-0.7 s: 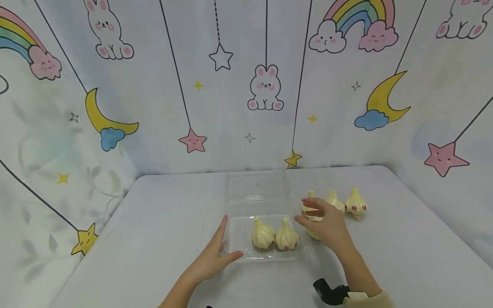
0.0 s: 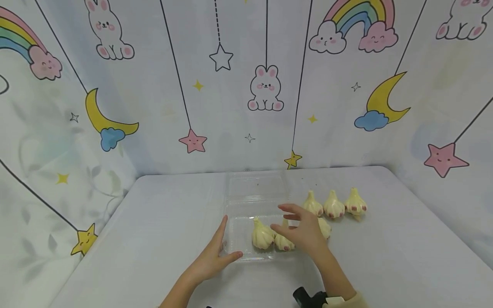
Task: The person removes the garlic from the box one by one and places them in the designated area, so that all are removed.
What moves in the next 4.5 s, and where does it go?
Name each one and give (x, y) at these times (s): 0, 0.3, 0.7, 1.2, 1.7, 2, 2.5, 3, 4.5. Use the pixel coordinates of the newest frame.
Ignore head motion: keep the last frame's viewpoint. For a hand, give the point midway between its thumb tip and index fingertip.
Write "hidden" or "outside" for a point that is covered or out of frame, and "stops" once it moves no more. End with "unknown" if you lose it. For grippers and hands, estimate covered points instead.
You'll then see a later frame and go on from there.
pale yellow garlic bulb: (263, 236) (263, 236) (263, 236) (260, 235) (257, 232) (256, 232) (255, 232) (256, 230) (273, 225)
right hand: (277, 218) (268, 222) (258, 227) (254, 232) (251, 235) (250, 235) (251, 235) (251, 230) (271, 219)

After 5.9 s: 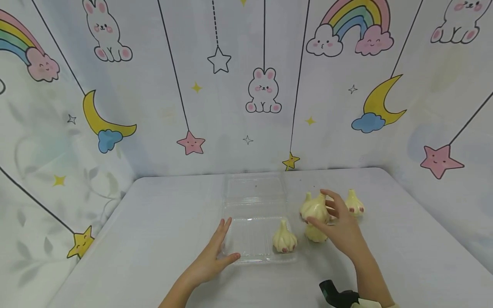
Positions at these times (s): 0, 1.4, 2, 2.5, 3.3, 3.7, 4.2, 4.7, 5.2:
pale yellow garlic bulb: (317, 211) (347, 212) (344, 222) (344, 226) stops
right hand: (317, 204) (347, 207) (345, 216) (344, 220) (342, 220) (345, 218) (348, 212) (348, 209) (339, 209)

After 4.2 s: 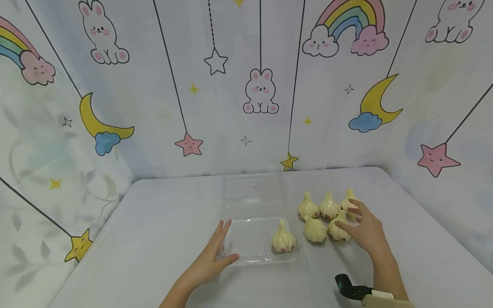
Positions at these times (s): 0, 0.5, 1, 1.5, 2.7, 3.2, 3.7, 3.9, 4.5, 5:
right hand: (346, 212) (346, 209) (337, 208) (324, 208) (293, 219) (285, 224) (280, 230) (278, 231) (274, 235) (270, 235)

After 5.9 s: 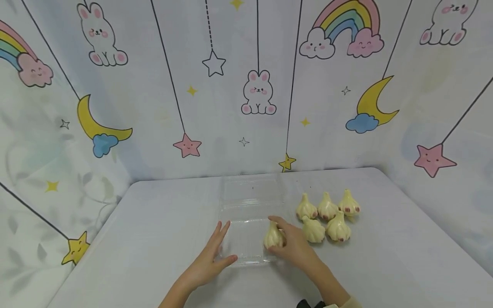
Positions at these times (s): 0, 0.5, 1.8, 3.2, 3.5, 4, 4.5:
pale yellow garlic bulb: (274, 237) (280, 233) (309, 213) (347, 210) (352, 209) (362, 213) (364, 216)
right hand: (270, 235) (277, 230) (309, 213) (347, 205) (353, 205) (362, 208) (365, 212)

